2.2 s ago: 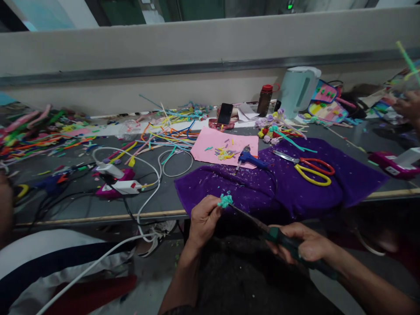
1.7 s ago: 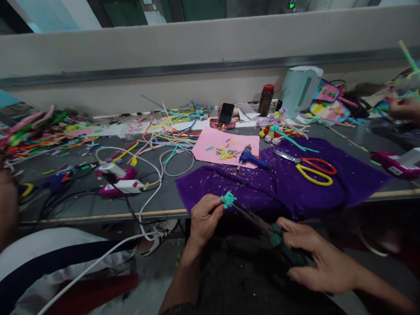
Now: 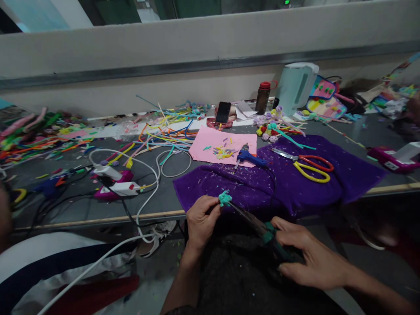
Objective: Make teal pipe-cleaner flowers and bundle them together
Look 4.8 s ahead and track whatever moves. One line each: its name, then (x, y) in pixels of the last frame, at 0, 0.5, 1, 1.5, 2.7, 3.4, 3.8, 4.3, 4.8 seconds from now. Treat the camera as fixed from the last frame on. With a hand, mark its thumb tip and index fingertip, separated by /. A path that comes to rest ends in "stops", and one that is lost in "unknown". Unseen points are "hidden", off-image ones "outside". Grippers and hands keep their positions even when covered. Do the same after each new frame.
right hand: (285, 268)/(288, 262) (284, 266)/(285, 260) (283, 266)/(283, 259) (283, 265)/(287, 261) (278, 270)/(277, 260) (291, 270)/(284, 271) (295, 273)/(282, 267) (288, 281)/(283, 272) unknown

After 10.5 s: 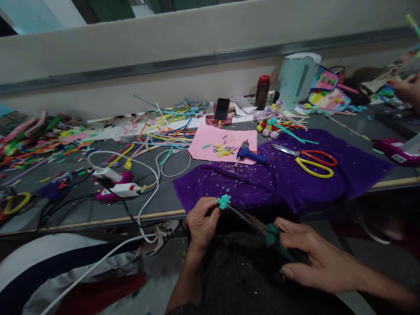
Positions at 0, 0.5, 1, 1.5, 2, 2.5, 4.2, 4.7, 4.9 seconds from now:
right hand: (287, 274)/(283, 263) (287, 273)/(286, 265) (286, 271)/(293, 265) (286, 271)/(291, 264) (284, 275)/(284, 263) (284, 274)/(282, 264) unknown

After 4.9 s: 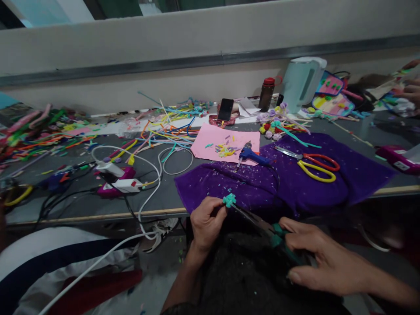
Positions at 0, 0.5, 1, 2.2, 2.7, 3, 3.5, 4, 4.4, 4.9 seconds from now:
teal pipe-cleaner flower: (230, 200) (230, 199) (228, 200) (227, 196) (229, 198) (229, 197) (228, 198) (221, 195) (225, 199) (227, 201)
green-handled long-nose pliers: hidden (276, 236) (280, 234) (268, 237) (267, 236) (268, 236) (269, 236) (275, 241) (272, 241) (271, 236)

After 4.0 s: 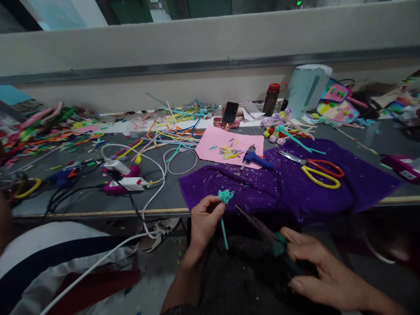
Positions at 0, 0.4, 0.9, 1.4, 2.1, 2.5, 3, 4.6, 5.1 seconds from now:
teal pipe-cleaner flower: (225, 197) (229, 201) (231, 202) stops
left hand: (224, 205)/(223, 204) (229, 209)/(226, 209) (231, 211)/(228, 211) (231, 211)/(229, 211) stops
right hand: (292, 285)/(298, 281) (289, 282)/(291, 276) (284, 275)/(294, 271) unknown

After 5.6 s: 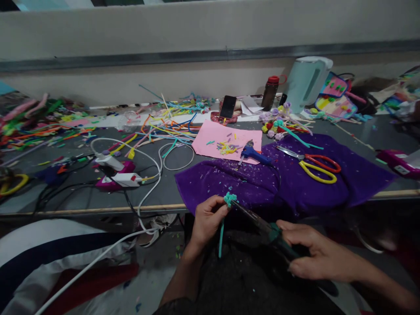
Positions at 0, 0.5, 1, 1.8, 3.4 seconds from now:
green-handled long-nose pliers: (276, 232) (279, 230) (283, 239) (276, 236) (281, 237)

